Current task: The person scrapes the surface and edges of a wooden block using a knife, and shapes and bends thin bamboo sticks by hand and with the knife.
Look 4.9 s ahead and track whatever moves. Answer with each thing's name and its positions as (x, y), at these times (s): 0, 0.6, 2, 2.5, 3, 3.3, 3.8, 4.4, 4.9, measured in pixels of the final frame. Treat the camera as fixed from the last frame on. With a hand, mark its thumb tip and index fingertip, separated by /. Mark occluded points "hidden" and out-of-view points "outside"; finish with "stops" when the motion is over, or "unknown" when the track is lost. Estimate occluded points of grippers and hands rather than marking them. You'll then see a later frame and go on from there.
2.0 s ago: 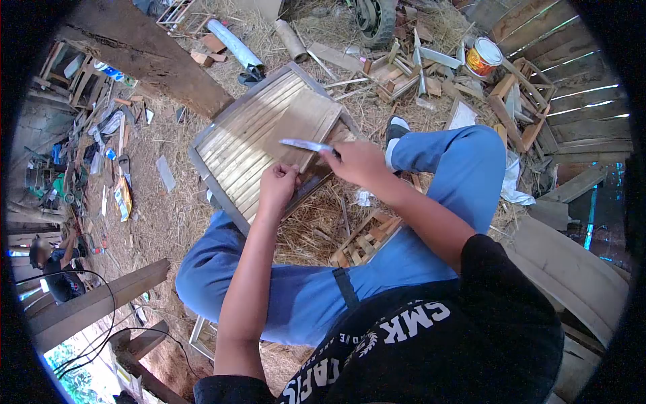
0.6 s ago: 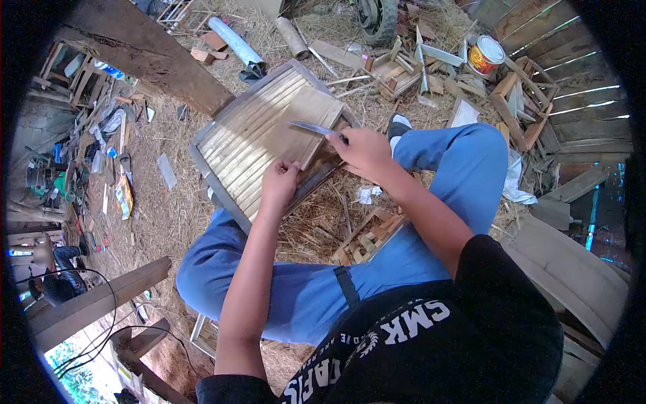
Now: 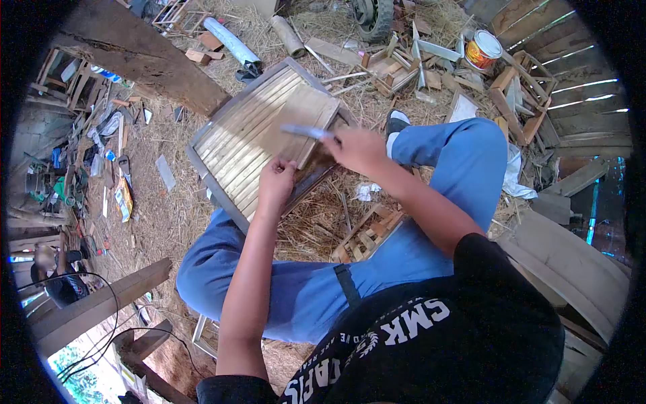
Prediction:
knife with steel blade and dark handle: (317, 133) (315, 141) (319, 128) (316, 133) (312, 142) (314, 132) (317, 128) (328, 111) (338, 109)
right hand: (328, 139)/(344, 143) (324, 147)/(343, 149) (324, 139)/(342, 143) (324, 143)/(343, 146) (322, 147)/(341, 152) (320, 141)/(340, 145) (324, 138)/(343, 143) (329, 124)/(345, 134) (337, 114)/(341, 120)

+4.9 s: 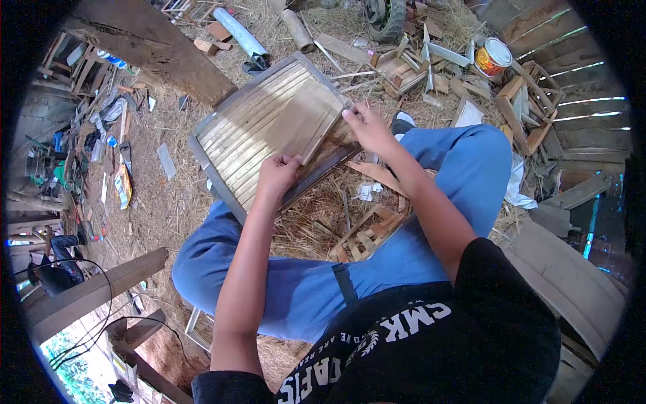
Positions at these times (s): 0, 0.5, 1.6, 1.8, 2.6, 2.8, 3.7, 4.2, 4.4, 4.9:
knife with steel blade and dark handle: (345, 107) (324, 117) (326, 113) (307, 139) (311, 137) (324, 120) (307, 139) (300, 150) (301, 151) (317, 130)
right hand: (344, 112)/(348, 118) (333, 126)/(342, 134) (332, 129)/(339, 138) (318, 149)/(327, 155) (324, 143)/(333, 150) (330, 135)/(339, 143) (320, 153)/(330, 160) (314, 158)/(323, 164) (315, 158)/(325, 165) (326, 137)/(337, 147)

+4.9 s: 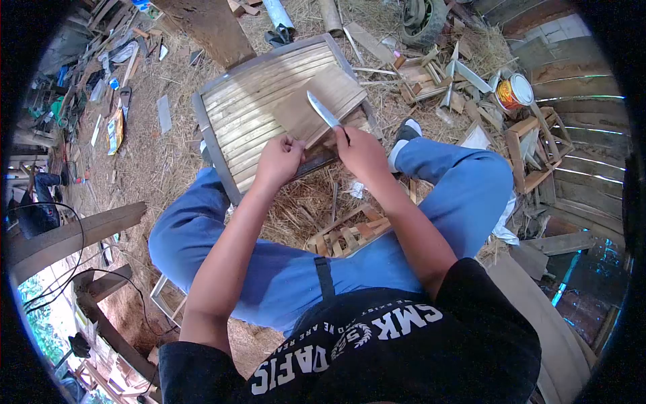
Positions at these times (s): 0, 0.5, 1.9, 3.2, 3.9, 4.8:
knife with steel blade and dark handle: (330, 118) (345, 105) (335, 109) (325, 116) (319, 125) (334, 112)
right hand: (338, 128)/(346, 140) (351, 118)/(357, 127) (344, 120)/(350, 132) (332, 131)/(336, 140) (325, 134)/(333, 142) (341, 123)/(346, 133)

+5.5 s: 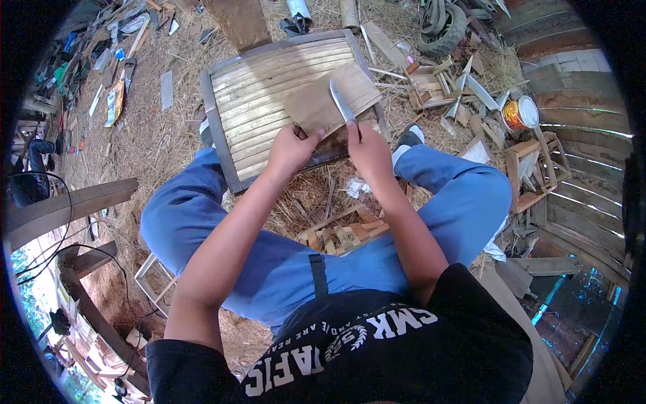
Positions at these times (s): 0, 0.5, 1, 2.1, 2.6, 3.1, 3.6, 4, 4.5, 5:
knife with steel blade and dark handle: (346, 111) (330, 119) (342, 113) (346, 108) (364, 105) (330, 120) (353, 109) (348, 115) (339, 119) (340, 120)
right hand: (349, 125)/(353, 134) (341, 133)/(347, 145) (346, 128)/(352, 139) (351, 120)/(357, 133) (367, 118)/(369, 130) (344, 132)/(346, 140) (353, 124)/(357, 134) (349, 128)/(352, 139) (343, 131)/(347, 142) (343, 133)/(347, 144)

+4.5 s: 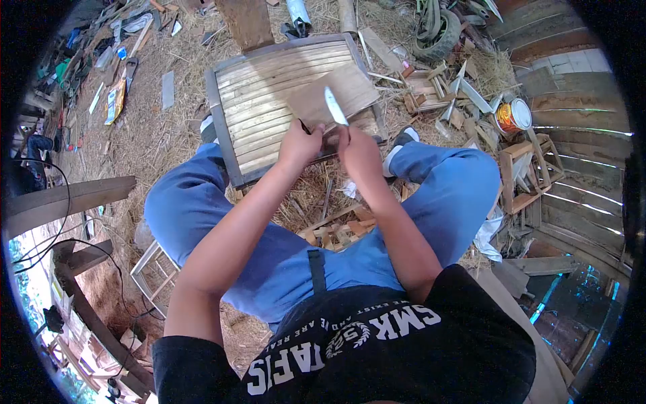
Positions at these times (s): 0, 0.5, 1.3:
knife with steel blade and dark handle: (339, 115) (340, 116) (350, 106)
right hand: (343, 126)/(346, 138) (343, 129)/(347, 139) (353, 121)/(356, 124)

